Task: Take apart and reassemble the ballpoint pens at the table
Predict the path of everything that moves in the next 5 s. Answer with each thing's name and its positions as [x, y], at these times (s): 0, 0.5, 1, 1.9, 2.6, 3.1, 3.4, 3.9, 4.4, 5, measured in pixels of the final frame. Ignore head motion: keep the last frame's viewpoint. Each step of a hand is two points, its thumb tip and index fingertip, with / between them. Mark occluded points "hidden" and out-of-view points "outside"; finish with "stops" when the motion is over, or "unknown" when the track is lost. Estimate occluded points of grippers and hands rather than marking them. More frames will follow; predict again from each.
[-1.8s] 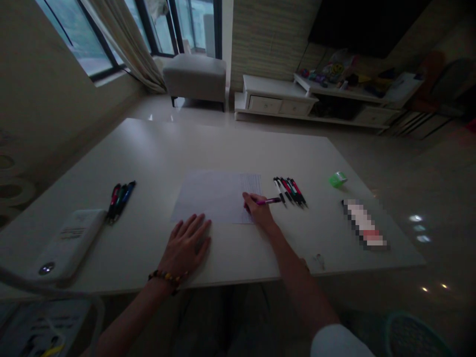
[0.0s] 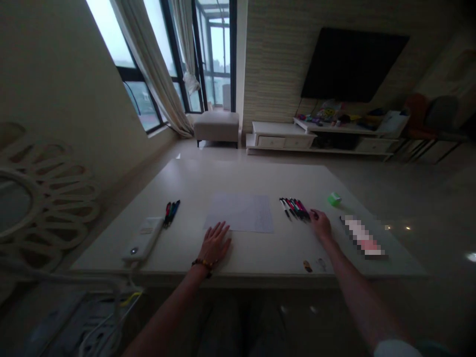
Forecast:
blue ballpoint pen barrel: [176, 208] [175, 209] [211, 210] [252, 249] [250, 245] [247, 245] [249, 245] [244, 240] stops
left hand: [228, 239]/[229, 228] [174, 217]/[171, 222] [208, 222]/[207, 228] [251, 258]/[254, 253] [251, 255]/[254, 251] [250, 249]/[251, 252] [251, 251]/[252, 254] [246, 245]/[249, 244] stops
right hand: [310, 213]/[311, 211] [322, 233]/[322, 230] [303, 240]/[300, 237] [263, 243]/[264, 260] [260, 237]/[261, 254] [260, 236]/[260, 253] [260, 235]/[259, 253] [253, 244]/[254, 246] [254, 240]/[255, 246] [253, 242]/[253, 242]

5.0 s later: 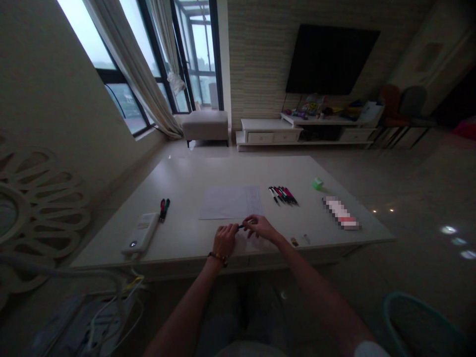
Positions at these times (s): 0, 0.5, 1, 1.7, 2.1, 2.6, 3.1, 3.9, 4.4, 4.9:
blue ballpoint pen barrel: [237, 227] [236, 227] [233, 226] [233, 228] hidden hidden hidden [220, 227] [223, 227] [225, 234]
black pen grip section: [245, 225] [247, 221] [249, 213] [252, 220] stops
thin pen ink refill: hidden hidden [240, 222] [241, 223] [245, 231] [248, 229] [250, 234] [249, 232] [248, 233] [245, 233]
left hand: [236, 231]/[240, 228] [235, 230]/[238, 228] [235, 228]/[237, 226] [236, 230]/[237, 231] [239, 236]/[242, 235] [237, 234]/[240, 233] [238, 233]/[240, 230] [166, 268]/[169, 256] [226, 227]/[226, 226] [226, 237]/[231, 234]
right hand: [243, 224]/[244, 225] [242, 224]/[244, 222] [244, 216]/[247, 216] [251, 224]/[251, 216] [249, 230]/[248, 230] [254, 229]/[252, 224] [256, 235]/[256, 236] [322, 263]/[321, 253] [252, 233]/[254, 234] [253, 235]/[251, 235]

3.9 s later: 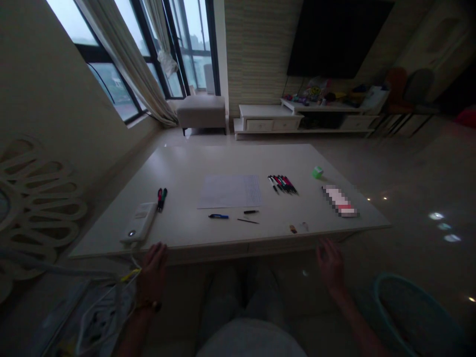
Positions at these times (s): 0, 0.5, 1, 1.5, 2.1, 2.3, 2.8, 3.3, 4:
blue ballpoint pen barrel: [219, 216] [222, 216] [223, 223] [227, 225] [233, 234] [234, 236] [224, 241] stops
thin pen ink refill: [248, 221] [246, 222] [244, 222] [240, 225] [240, 230] [241, 232] [227, 233] [227, 237] [228, 238]
left hand: [165, 257]/[168, 245] [224, 216]/[225, 215] [225, 226]/[229, 223] [230, 228]/[234, 224] [235, 236]/[240, 232] [237, 239]/[242, 233] [226, 242]/[231, 238] [223, 245]/[225, 243] [223, 247]/[226, 243]
right hand: [319, 250]/[318, 240] [251, 222]/[253, 223] [252, 224]/[250, 224] [247, 227]/[245, 227] [243, 231]/[240, 224] [242, 232]/[239, 226] [249, 223]/[250, 217] [243, 230]/[240, 227] [238, 235]/[234, 234]

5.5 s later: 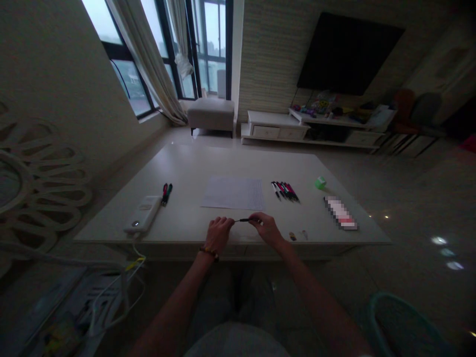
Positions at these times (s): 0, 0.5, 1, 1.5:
blue ballpoint pen barrel: [231, 222] [230, 222] [235, 224] [241, 225]
right hand: [250, 222]/[248, 220] [255, 219]/[254, 217] [247, 224]/[246, 222] [248, 221]/[249, 231]

